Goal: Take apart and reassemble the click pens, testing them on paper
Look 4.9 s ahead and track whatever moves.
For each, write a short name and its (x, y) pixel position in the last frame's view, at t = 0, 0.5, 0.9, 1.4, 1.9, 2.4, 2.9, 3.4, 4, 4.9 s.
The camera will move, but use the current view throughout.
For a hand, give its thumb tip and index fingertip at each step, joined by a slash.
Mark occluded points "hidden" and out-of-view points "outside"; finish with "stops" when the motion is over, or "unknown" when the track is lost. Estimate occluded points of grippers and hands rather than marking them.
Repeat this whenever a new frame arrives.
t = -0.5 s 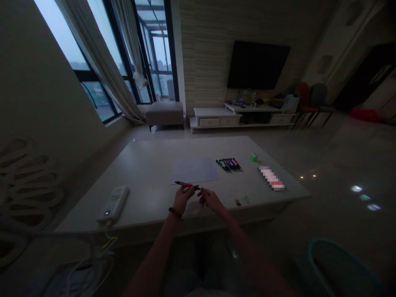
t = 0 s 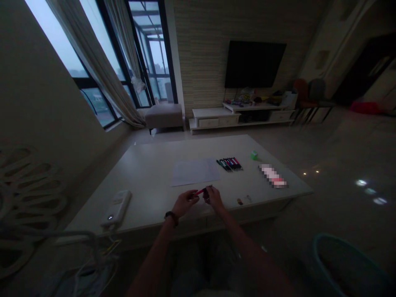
right hand: (206, 185)/(204, 192) (202, 186)/(204, 198) (201, 188)/(204, 196) stops

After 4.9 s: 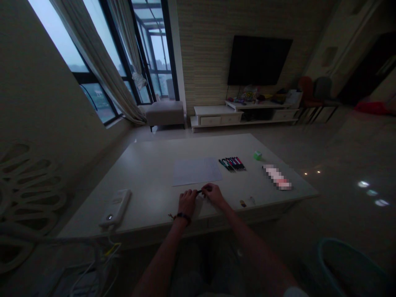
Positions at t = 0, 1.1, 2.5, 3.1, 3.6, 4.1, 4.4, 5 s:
black pen grip and tip section: (202, 191) (213, 183) stops
thin pen ink refill: hidden (199, 190) (206, 193) (209, 189) (208, 187) (208, 187) (208, 187) (205, 187)
left hand: (196, 196)/(197, 194) (193, 197)/(196, 194) (198, 198)/(200, 197) (198, 197)/(200, 196) (189, 196)/(189, 188) (179, 202)/(179, 194) (196, 198)/(197, 196) (193, 194)/(194, 192)
right hand: (202, 189)/(203, 190) (216, 184)/(215, 181) (210, 197)/(209, 194) (217, 191)/(217, 192) (234, 192)/(232, 188) (237, 195)/(235, 190) (206, 203)/(205, 199) (204, 189)/(203, 190)

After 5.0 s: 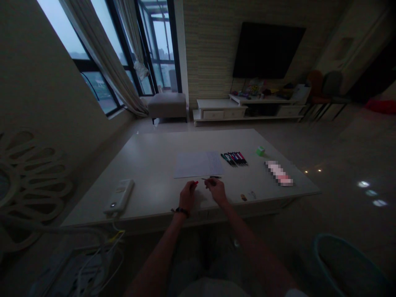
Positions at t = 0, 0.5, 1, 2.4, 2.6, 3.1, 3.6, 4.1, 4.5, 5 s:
red click pen barrel: (194, 184) (196, 186) (196, 187) (195, 186) (197, 188) (192, 187) (188, 187) (183, 186) (181, 188) (192, 186)
thin pen ink refill: (206, 180) (205, 183) (206, 184) (206, 183) (203, 185) (205, 191) (195, 185) (185, 179) (182, 180) (196, 181)
left hand: (195, 186)/(195, 184) (196, 188)/(197, 185) (196, 188)/(197, 186) (195, 187)/(197, 187) (197, 189)/(199, 188) (200, 195)/(204, 193) (201, 194)/(204, 192) (184, 186)/(186, 185) (182, 186)/(184, 183) (192, 188)/(195, 186)
right hand: (206, 182)/(205, 183) (200, 183)/(200, 183) (204, 185)/(203, 181) (209, 185)/(206, 185) (208, 186)/(204, 187) (205, 191)/(204, 189) (206, 187)/(206, 186) (214, 181)/(215, 179) (211, 179)/(212, 179) (206, 179)/(204, 179)

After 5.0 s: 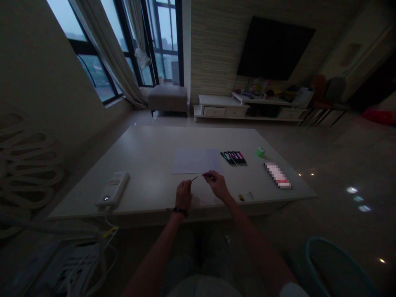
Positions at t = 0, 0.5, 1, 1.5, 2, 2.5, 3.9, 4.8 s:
red click pen barrel: (189, 183) (191, 184) (192, 185) (192, 184) (192, 183) (193, 184) (197, 187) (197, 187)
black pen grip and tip section: (208, 175) (206, 177) (206, 178) (205, 181) (212, 177) (211, 179) (202, 186) (202, 186)
left hand: (189, 185)/(192, 183) (192, 186)/(195, 184) (192, 187)/(195, 186) (194, 189)/(198, 188) (192, 187)/(195, 185) (192, 188)/(196, 187) (197, 190)/(198, 189) (198, 190)/(199, 189)
right hand: (205, 177)/(203, 176) (203, 178)/(200, 178) (203, 179)/(201, 179) (202, 185)/(200, 180) (214, 178)/(214, 177) (213, 180)/(212, 178) (203, 184)/(205, 192) (205, 183)/(207, 191)

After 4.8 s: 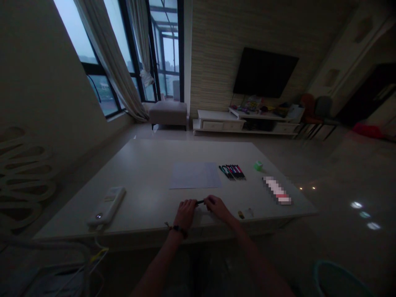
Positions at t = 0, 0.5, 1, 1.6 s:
right hand: (204, 199)/(206, 207) (205, 201)/(206, 209) (207, 205)/(205, 211) (207, 207)/(206, 211)

